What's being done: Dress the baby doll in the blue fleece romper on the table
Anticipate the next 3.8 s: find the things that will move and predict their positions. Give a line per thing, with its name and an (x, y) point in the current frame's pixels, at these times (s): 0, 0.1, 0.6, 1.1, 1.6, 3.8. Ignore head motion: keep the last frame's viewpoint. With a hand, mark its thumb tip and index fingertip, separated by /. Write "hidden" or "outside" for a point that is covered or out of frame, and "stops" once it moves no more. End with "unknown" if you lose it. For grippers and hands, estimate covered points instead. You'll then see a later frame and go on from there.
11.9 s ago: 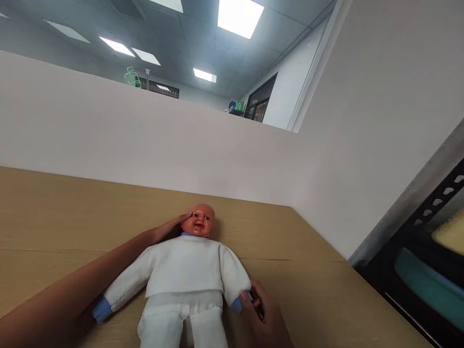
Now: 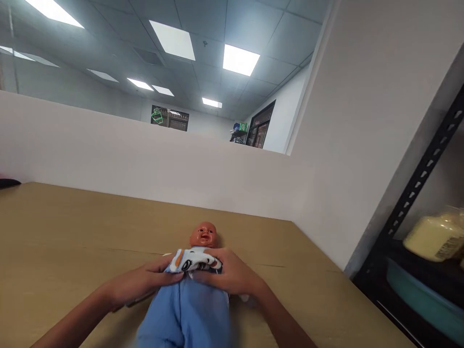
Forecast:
blue fleece romper: (187, 304) (183, 302) (193, 312) (189, 315) (212, 323) (194, 299)
left hand: (183, 271)/(191, 265) (181, 267)/(188, 258) (167, 281)/(164, 284) (166, 266)/(161, 277) outside/(199, 314) (208, 294)/(212, 285)
right hand: (195, 279)/(197, 276) (209, 291)/(215, 294) (236, 274)/(228, 294) (218, 312)/(213, 293) (219, 304)/(216, 307) (215, 294)/(212, 290)

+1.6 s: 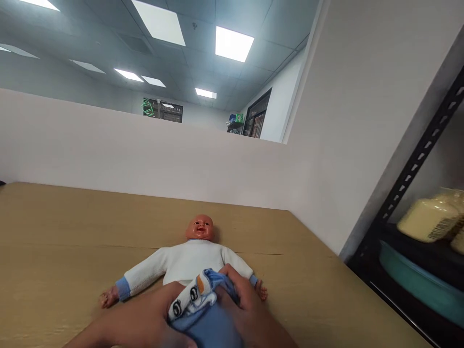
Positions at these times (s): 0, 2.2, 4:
blue fleece romper: (207, 314) (189, 291) (186, 320)
left hand: outside/(195, 305) (203, 286)/(207, 276) (186, 315)/(197, 298)
right hand: (213, 296)/(211, 298) (211, 285)/(208, 282) (191, 344)/(183, 311)

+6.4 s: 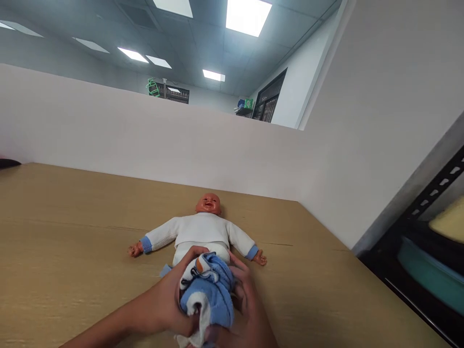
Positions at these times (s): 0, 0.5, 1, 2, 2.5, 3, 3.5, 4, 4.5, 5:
blue fleece romper: (209, 291) (209, 297) (217, 306) (209, 297) (200, 299) (203, 277) (203, 264) (206, 258) (201, 260) (205, 252)
left hand: (195, 333)/(209, 253) (190, 342)/(214, 266) (210, 315)/(220, 272) (204, 284)/(210, 277) (203, 270)/(200, 260) (185, 248)/(189, 240) (183, 239)/(182, 229) (186, 216)/(186, 217) (184, 224)/(183, 219) (188, 238)/(190, 227)
right hand: (207, 341)/(224, 272) (226, 300)/(232, 285) (227, 286)/(233, 265) (230, 272)/(226, 273) (229, 277)/(224, 266) (236, 241)/(234, 243) (224, 236)/(224, 238) (225, 221)/(222, 221) (210, 261)/(211, 249) (189, 290)/(189, 284)

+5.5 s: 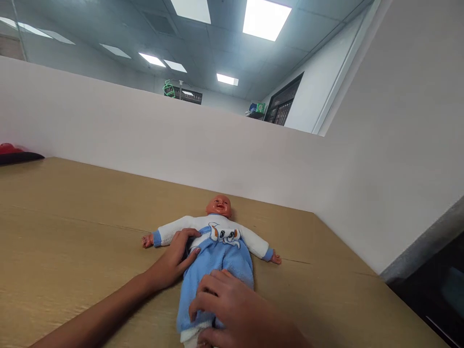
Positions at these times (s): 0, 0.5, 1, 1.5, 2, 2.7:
blue fleece romper: (213, 267) (214, 270) (211, 264) (219, 277) (220, 282) (217, 274)
left hand: (198, 248)/(200, 237) (198, 248)/(201, 238) (193, 238)/(194, 233) (201, 247)/(193, 245) (202, 256)/(203, 238) (199, 235)/(192, 229)
right hand: outside/(192, 324) outside/(193, 328) (204, 319)/(205, 306) (238, 248)/(235, 242) (239, 243)/(233, 240) (235, 241)/(229, 237)

